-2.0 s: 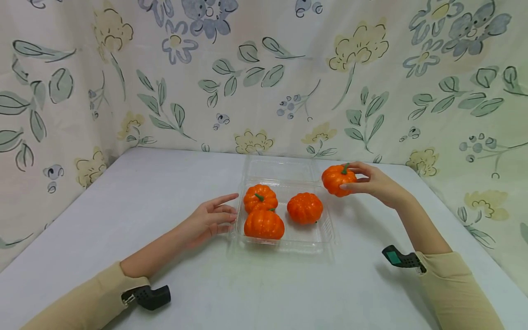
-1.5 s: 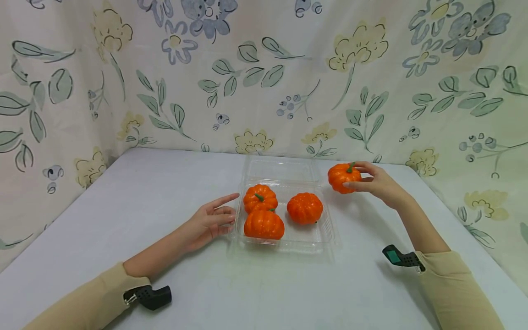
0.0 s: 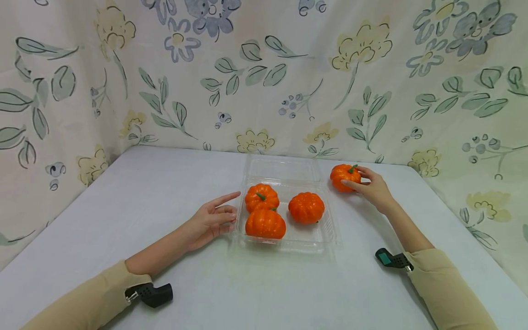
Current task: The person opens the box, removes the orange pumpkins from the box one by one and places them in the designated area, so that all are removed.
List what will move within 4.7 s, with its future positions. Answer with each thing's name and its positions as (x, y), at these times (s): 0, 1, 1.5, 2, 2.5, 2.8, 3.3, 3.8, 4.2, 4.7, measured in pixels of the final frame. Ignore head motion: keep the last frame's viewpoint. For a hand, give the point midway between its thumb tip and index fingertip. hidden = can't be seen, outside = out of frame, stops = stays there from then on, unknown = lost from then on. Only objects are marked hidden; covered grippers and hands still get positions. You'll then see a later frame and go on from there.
right hand: (350, 174) (347, 174) (350, 175) (354, 172) (357, 166) (354, 162) (346, 161) (329, 174) (318, 185) (310, 198)

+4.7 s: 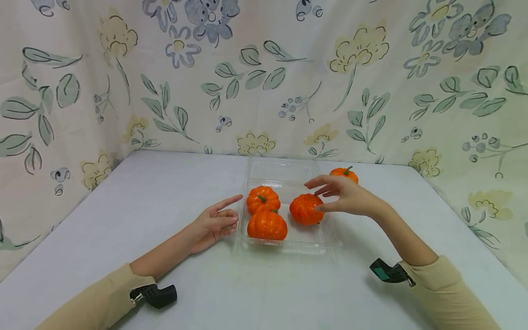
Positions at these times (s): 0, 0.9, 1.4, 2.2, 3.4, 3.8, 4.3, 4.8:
small orange pumpkin: (307, 210) (303, 215) (303, 214) (305, 208) (311, 201) (313, 199) (319, 195) (325, 195)
right hand: (310, 199) (299, 218) (298, 216) (300, 209) (304, 202) (308, 199) (313, 195) (321, 192)

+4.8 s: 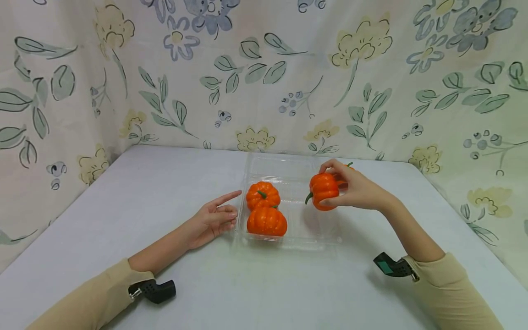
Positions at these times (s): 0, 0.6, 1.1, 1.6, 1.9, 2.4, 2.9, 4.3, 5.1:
small orange pumpkin: (325, 192) (330, 189) (337, 189) (345, 190) (348, 192) (351, 193) (354, 190) (373, 176) (381, 172)
right hand: (321, 188) (326, 186) (333, 185) (341, 189) (346, 191) (350, 193) (354, 189) (374, 172) (384, 167)

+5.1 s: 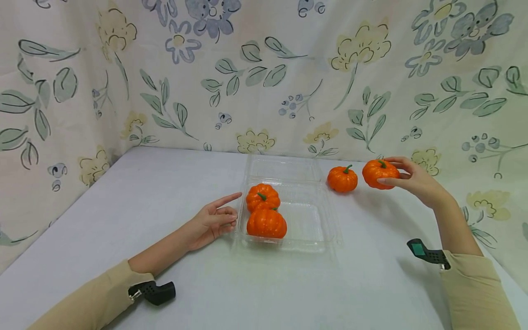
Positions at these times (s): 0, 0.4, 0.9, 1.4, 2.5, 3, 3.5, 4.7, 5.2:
small orange pumpkin: (380, 174) (383, 175) (385, 177) (380, 181) (381, 187) stops
right hand: (383, 169) (386, 169) (388, 172) (384, 176) (386, 182) (385, 182) (390, 177) (383, 158) (364, 155)

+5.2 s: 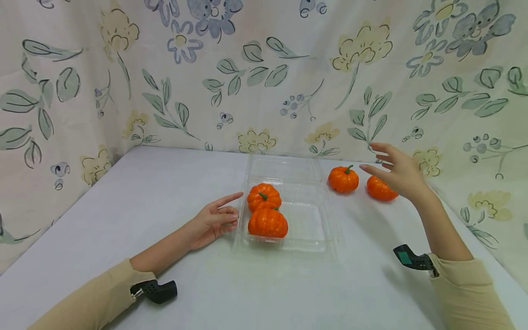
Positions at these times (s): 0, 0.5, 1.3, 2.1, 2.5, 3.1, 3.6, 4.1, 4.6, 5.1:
small orange pumpkin: (264, 199) (264, 199) (264, 199) (264, 199) (264, 199) (264, 199) (264, 199) (263, 199) (268, 195) (274, 189)
right hand: (365, 156) (345, 159) (316, 171) (294, 190) (282, 193) (271, 197) (268, 198) (265, 199) (270, 196) (275, 191)

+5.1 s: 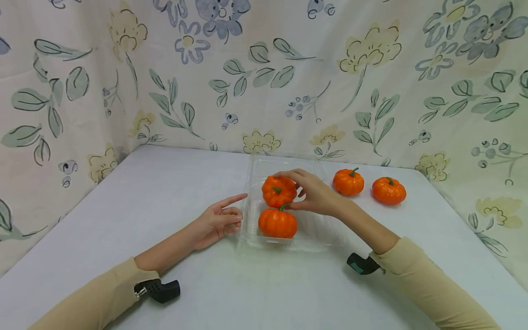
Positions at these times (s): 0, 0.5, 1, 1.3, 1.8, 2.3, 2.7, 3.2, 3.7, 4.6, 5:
small orange pumpkin: (279, 191) (282, 187) (284, 186) (284, 186) (290, 185) (296, 187) (304, 188) (315, 190) (330, 192) (351, 192) (355, 193)
right hand: (280, 192) (284, 187) (284, 187) (285, 185) (291, 183) (299, 184) (309, 185) (320, 187) (336, 189) (356, 190) (363, 191)

